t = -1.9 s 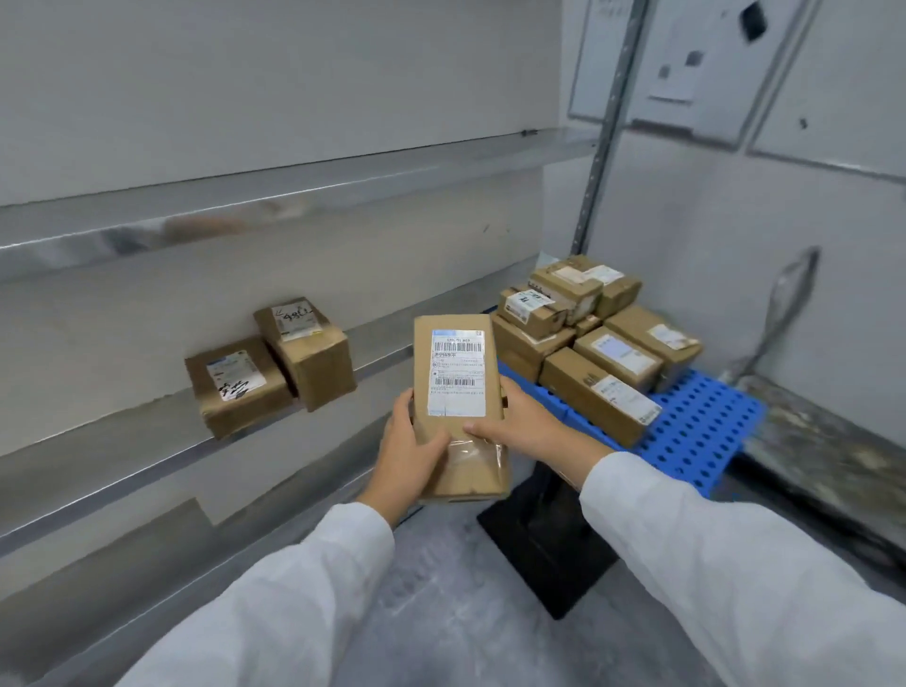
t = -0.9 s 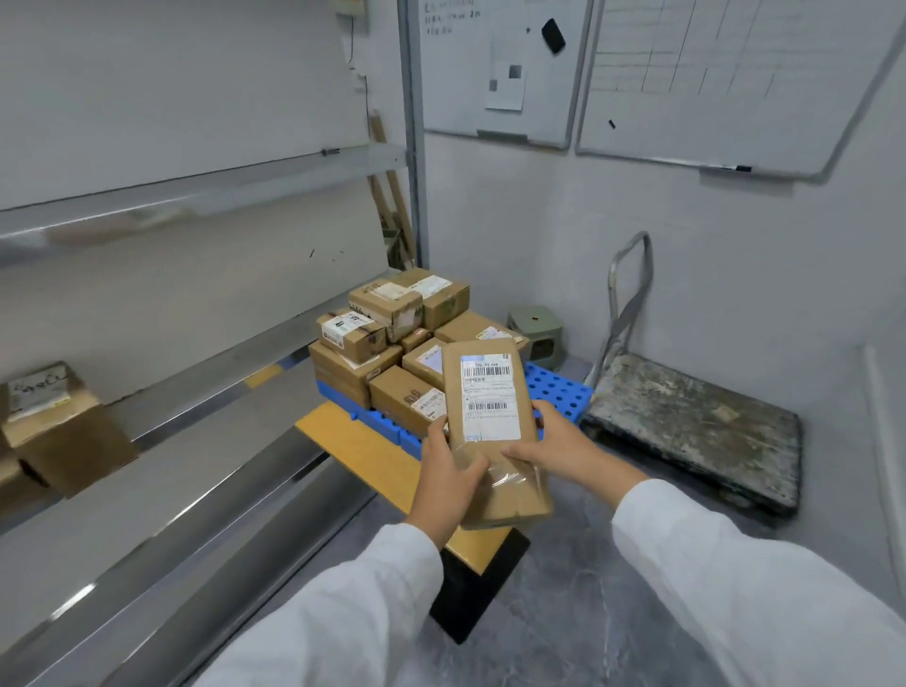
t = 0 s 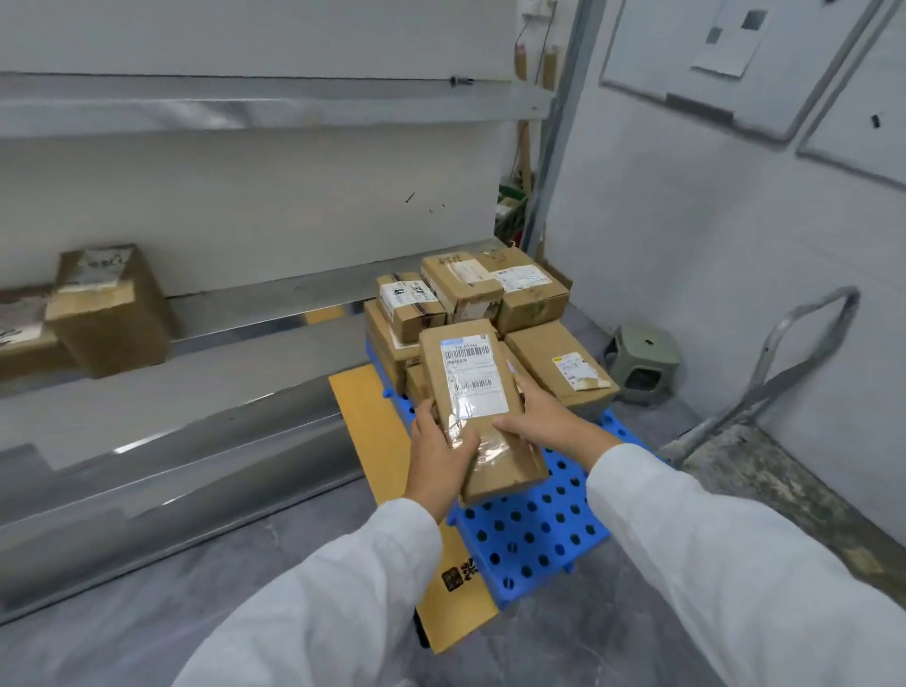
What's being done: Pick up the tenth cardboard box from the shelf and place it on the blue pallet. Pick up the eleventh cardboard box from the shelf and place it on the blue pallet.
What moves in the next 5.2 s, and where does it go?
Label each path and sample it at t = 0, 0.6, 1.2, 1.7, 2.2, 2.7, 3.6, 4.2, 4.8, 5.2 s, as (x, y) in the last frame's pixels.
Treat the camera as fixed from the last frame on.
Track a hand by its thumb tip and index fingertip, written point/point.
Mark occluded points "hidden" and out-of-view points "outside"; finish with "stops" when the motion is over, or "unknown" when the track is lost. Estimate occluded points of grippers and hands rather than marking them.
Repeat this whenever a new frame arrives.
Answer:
long taped cardboard box with barcode label: (478, 408) (457, 408) (468, 402) (455, 393) stops
flat cardboard box with scribbled blue-and-white label: (25, 337) (25, 337) (25, 337) (25, 337) (25, 337) (25, 337) (25, 337) (25, 337) (13, 334) outside
left hand: (477, 426)/(441, 395) (453, 421)/(416, 398) (468, 408)/(426, 400) (363, 382)/(318, 353) (4, 478)/outside outside outside outside outside outside
right hand: (495, 422)/(496, 380) (473, 416)/(473, 381) (486, 384)/(487, 364) (385, 342)/(370, 302) (83, 421)/(69, 357) outside outside (7, 322)/(48, 313) outside/(58, 309) outside

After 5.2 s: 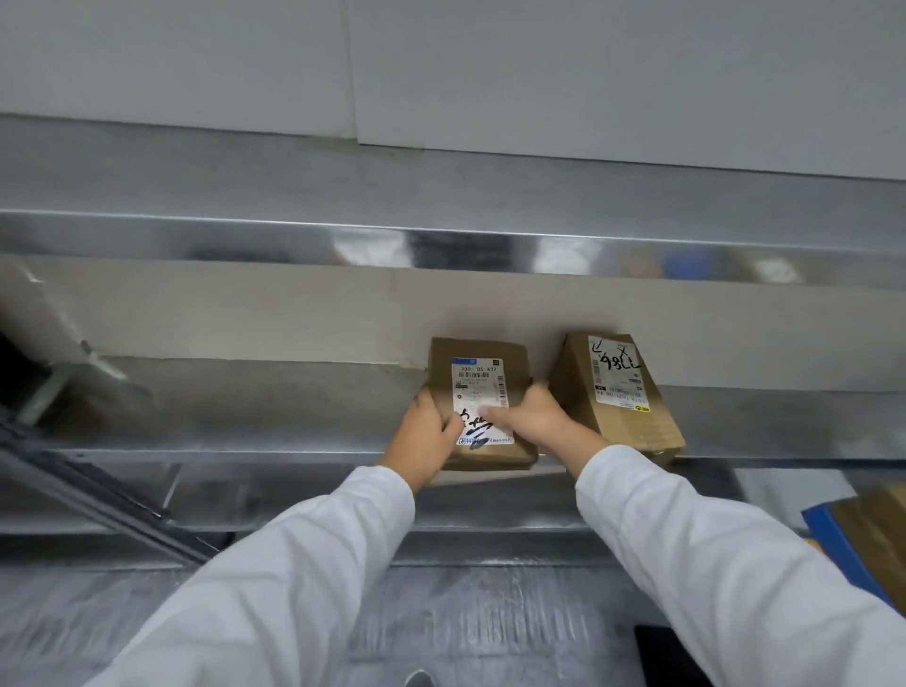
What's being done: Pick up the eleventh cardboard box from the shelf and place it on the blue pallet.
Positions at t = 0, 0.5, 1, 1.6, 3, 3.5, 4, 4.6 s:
flat cardboard box with scribbled blue-and-white label: (481, 402) (498, 466) (605, 520) outside outside outside outside outside
left hand: (458, 412)/(444, 391) (479, 493)/(457, 466) (578, 552)/(554, 498) outside outside outside outside outside
right hand: (480, 415)/(498, 397) (517, 486)/(545, 450) (645, 556)/(674, 519) outside unknown

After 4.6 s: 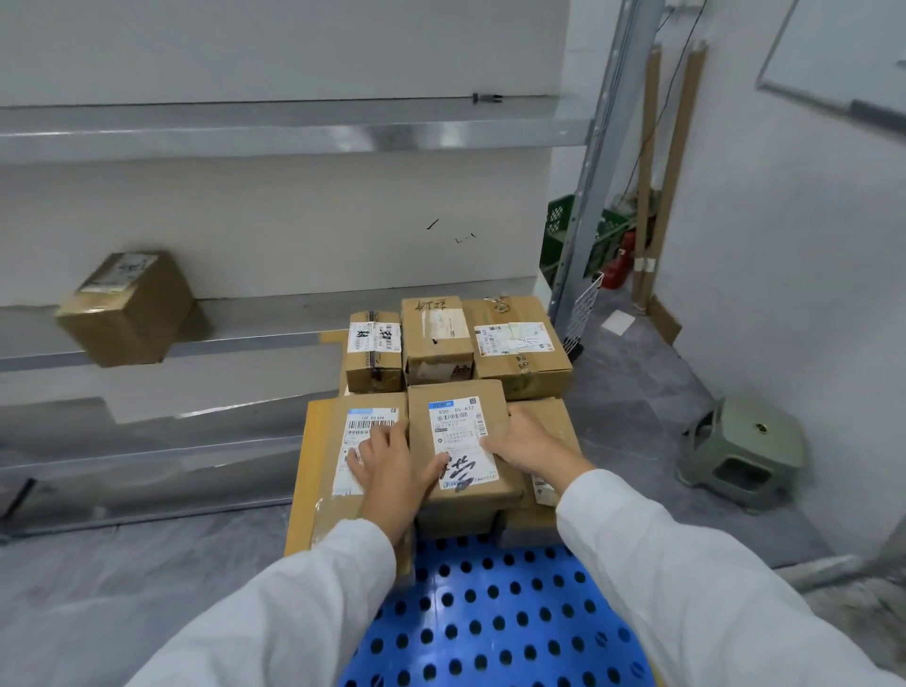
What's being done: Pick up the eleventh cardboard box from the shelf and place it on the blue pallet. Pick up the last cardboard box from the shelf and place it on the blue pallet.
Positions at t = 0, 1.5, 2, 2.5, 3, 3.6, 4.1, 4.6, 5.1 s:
tall cardboard box with handwritten numbers on label: (127, 307) (127, 307) (127, 307) (127, 307) (127, 307) (123, 305) (105, 305) (42, 351) (53, 389)
left hand: (443, 448)/(403, 415) outside outside outside outside/(1, 287) (78, 295)/(92, 292) (65, 303)/(77, 286) outside outside
right hand: (482, 438)/(494, 417) outside/(8, 418) outside outside/(38, 299) (80, 294)/(113, 290) (92, 297)/(128, 289) (70, 298)/(79, 284) (4, 344)/(55, 331) outside/(63, 370)

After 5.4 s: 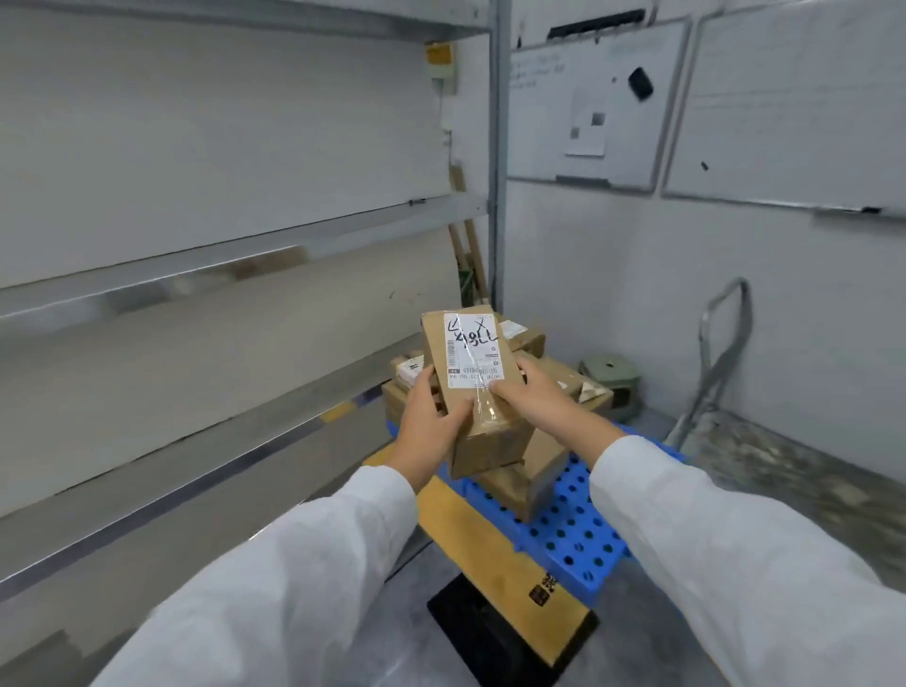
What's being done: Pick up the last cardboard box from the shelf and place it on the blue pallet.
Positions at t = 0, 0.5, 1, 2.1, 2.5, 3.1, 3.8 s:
tall cardboard box with handwritten numbers on label: (477, 387) (595, 328) (583, 322) (572, 356) stops
left hand: (474, 391)/(448, 362) (597, 327)/(569, 309) (588, 319)/(559, 308) (506, 375)/(485, 381) (466, 424)/(466, 446) (426, 373)/(415, 389) (419, 376)/(413, 393)
right hand: (492, 380)/(498, 362) (613, 315)/(617, 305) (594, 303)/(595, 300) (577, 317)/(570, 344) (563, 333)/(559, 347) (529, 304)/(536, 318) (508, 329)/(517, 336)

